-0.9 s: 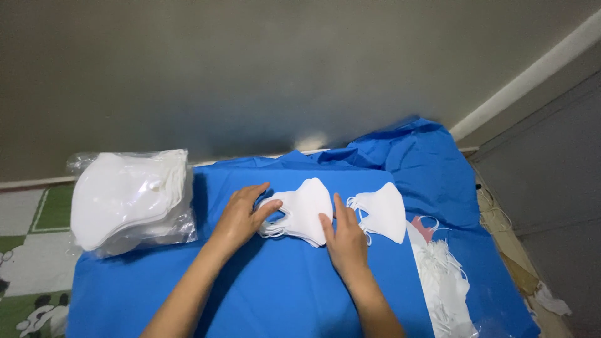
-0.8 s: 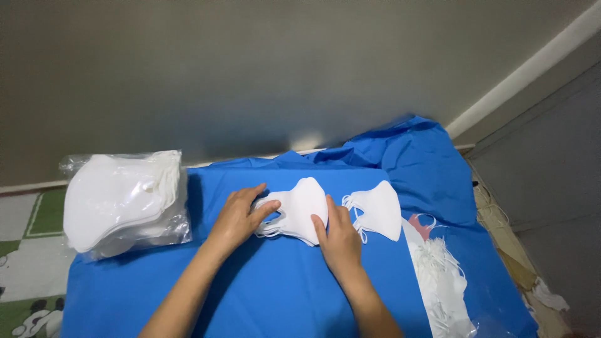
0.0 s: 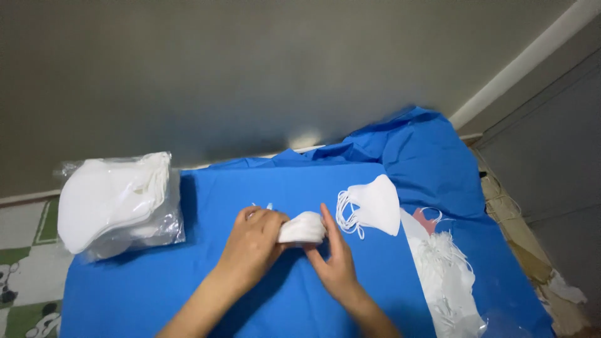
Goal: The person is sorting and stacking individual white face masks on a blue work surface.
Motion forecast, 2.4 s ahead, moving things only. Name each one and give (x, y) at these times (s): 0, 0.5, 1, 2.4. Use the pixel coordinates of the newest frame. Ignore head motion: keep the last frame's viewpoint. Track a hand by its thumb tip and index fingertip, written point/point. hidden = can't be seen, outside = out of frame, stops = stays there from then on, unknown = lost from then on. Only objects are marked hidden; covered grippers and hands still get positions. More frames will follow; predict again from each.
stack of white face masks: (299, 230) (297, 237) (297, 240) (293, 258)
left hand: (293, 239)/(287, 224) (293, 257)/(288, 225) (314, 270)/(289, 225) (271, 268)/(269, 254)
right hand: (306, 244)/(323, 207) (298, 263)/(315, 216) (290, 277)/(311, 218) (310, 239)/(310, 233)

